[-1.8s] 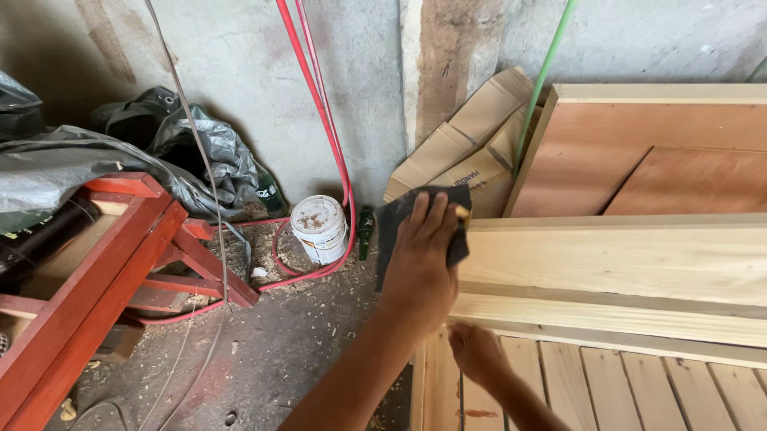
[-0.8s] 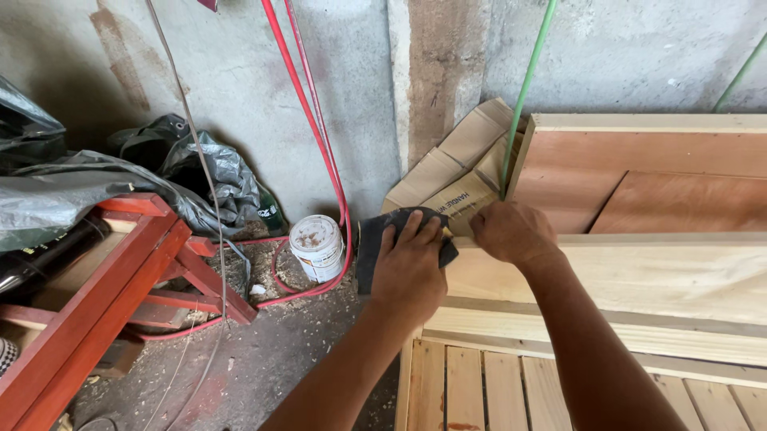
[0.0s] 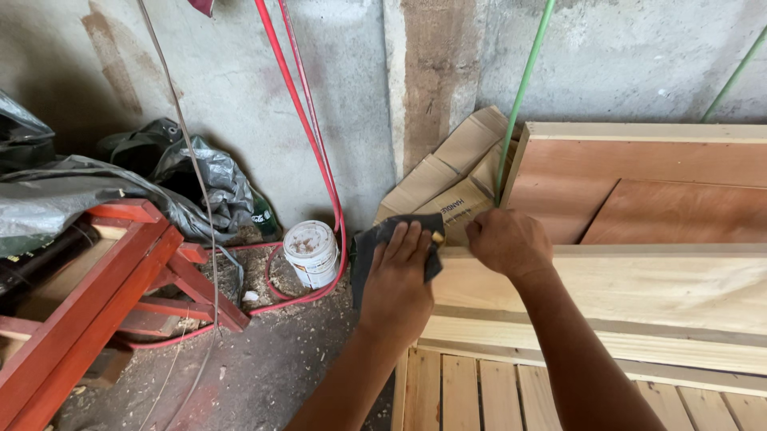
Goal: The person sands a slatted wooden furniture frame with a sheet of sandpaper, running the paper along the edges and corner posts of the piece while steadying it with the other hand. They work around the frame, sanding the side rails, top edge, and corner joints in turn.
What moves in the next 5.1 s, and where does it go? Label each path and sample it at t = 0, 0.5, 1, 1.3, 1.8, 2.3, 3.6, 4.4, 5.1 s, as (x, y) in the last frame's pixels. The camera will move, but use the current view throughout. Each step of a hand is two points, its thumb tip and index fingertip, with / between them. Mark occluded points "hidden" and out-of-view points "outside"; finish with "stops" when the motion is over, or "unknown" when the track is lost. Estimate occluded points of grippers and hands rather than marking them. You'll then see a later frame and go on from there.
dark sheet of sandpaper: (393, 249) (404, 234) (403, 236) (392, 243) (401, 237) (392, 240) (386, 254) (389, 238) (403, 212)
left hand: (428, 254)/(426, 221) (403, 240)/(397, 221) (396, 261)/(392, 237) (392, 234)/(395, 243) (400, 246)/(399, 224) (440, 255)/(437, 230) (414, 281)/(419, 238) (417, 272)/(421, 235) (401, 232)/(403, 234)
right hand: (470, 224)/(480, 235) (469, 218)/(479, 230) (466, 216)/(480, 230) (467, 215)/(480, 230) (467, 215)/(479, 229) (464, 214)/(477, 227) (472, 206)/(483, 225) stops

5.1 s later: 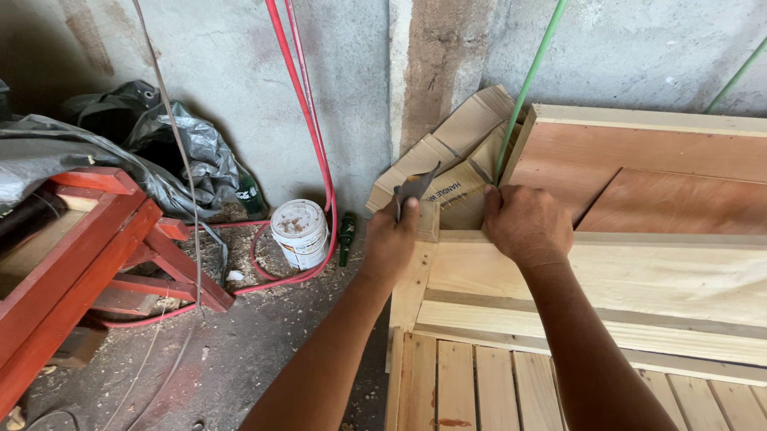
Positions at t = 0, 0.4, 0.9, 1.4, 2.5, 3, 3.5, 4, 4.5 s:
dark sheet of sandpaper: (412, 192) (403, 189) (428, 181) (427, 191) (407, 235) (407, 226) (386, 237) (407, 214) (406, 219)
left hand: (411, 213)/(410, 215) (406, 203)/(408, 226) (431, 192)/(420, 197) (437, 196)/(426, 196) (431, 269)/(434, 230) (427, 264)/(435, 226) (392, 274)/(388, 238) (401, 222)/(404, 218) (402, 222)/(401, 207)

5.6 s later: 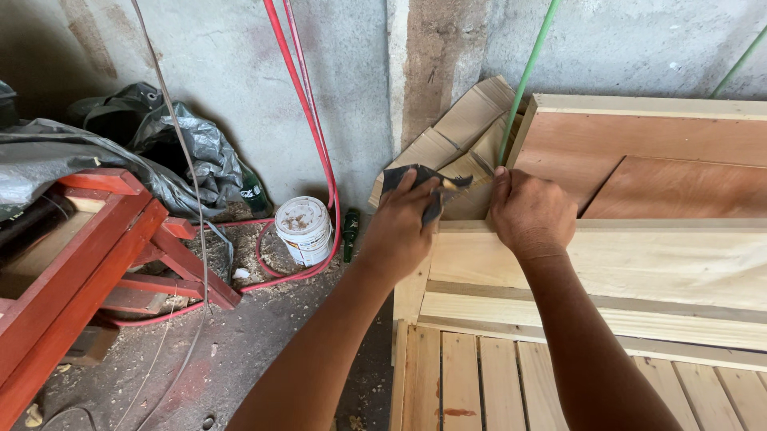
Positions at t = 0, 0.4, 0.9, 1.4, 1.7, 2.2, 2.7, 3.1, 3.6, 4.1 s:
dark sheet of sandpaper: (422, 192) (414, 210) (421, 208) (396, 204) (384, 296) (380, 301) (384, 260) (388, 232) (385, 237) (385, 228)
left hand: (434, 218)/(442, 197) (432, 247)/(439, 210) (433, 246)/(441, 210) (410, 235)/(399, 212) (394, 287)/(414, 293) (392, 290)/(407, 289) (384, 266)/(391, 266) (388, 240)/(394, 245) (389, 244)/(389, 239) (389, 229)/(397, 232)

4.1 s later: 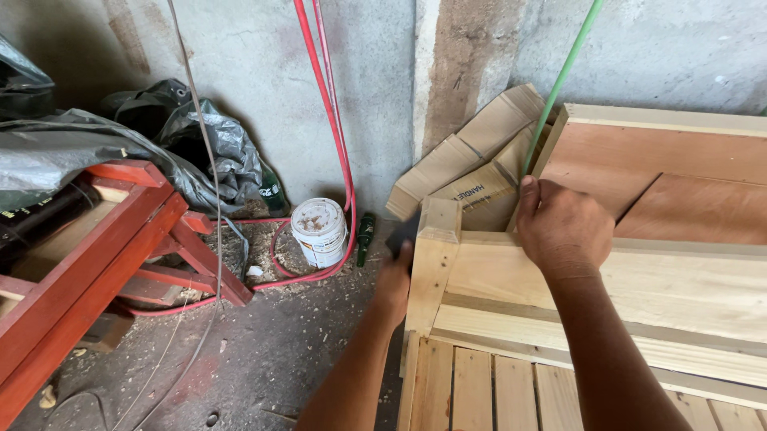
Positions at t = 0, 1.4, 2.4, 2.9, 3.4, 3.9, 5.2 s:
dark sheet of sandpaper: (403, 235) (425, 203) (439, 231) (535, 233) (546, 248) (531, 254) (498, 241)
left hand: (406, 235)/(415, 239) (420, 221)/(423, 220) (465, 265)/(472, 234) (484, 172)/(490, 177) (466, 190)/(460, 205) (457, 187)/(460, 203) (441, 182)/(453, 184)
right hand: (529, 180)/(535, 202) (526, 182)/(536, 207) (538, 180)/(531, 180) (591, 231)/(566, 212) (515, 279)/(504, 226) (499, 268)/(485, 233) (456, 249)/(459, 211)

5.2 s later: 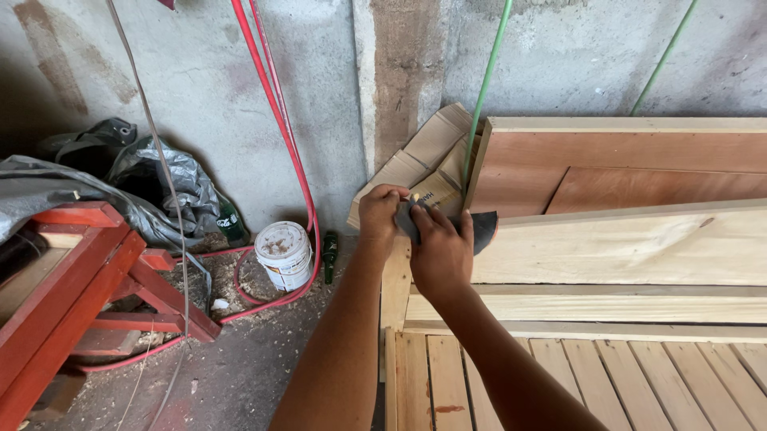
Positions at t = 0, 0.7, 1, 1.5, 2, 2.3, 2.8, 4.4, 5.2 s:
dark sheet of sandpaper: (448, 227) (448, 221) (487, 228) (466, 231) (465, 237) (617, 224) (507, 223) (609, 217) (655, 214)
left hand: (397, 188)/(408, 188) (391, 190)/(397, 177) (390, 193)/(396, 182) (407, 202)/(412, 197) (406, 202)/(411, 195) (408, 195)/(411, 196) stops
right hand: (417, 239)/(415, 208) (420, 229)/(416, 205) (477, 261)/(457, 224) (454, 264)/(434, 226) (456, 266)/(439, 232) (596, 261)/(581, 216) (482, 238)/(472, 210) (574, 220)/(569, 202) (630, 221)/(683, 199)

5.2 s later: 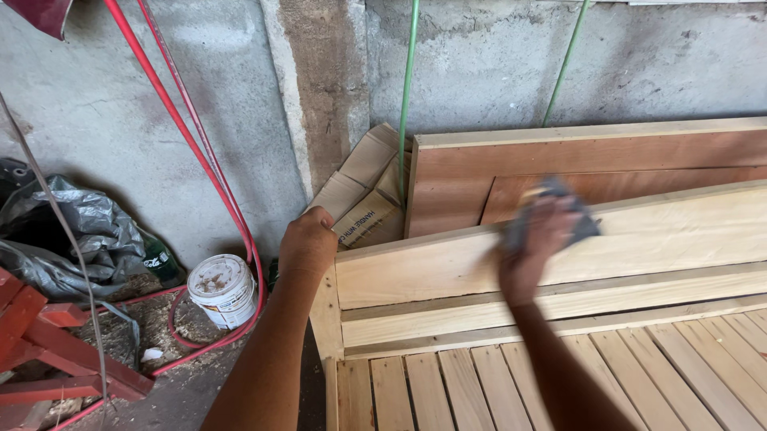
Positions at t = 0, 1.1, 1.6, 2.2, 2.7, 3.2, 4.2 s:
dark sheet of sandpaper: (549, 220) (562, 217) (410, 246) (406, 276) (405, 285) (521, 296) (390, 323)
right hand: (529, 228)/(569, 205) (516, 237)/(533, 205) (402, 275)/(383, 241) (408, 297)/(387, 274) (396, 300)/(390, 277) (496, 302)/(518, 285) (375, 326)/(371, 310)

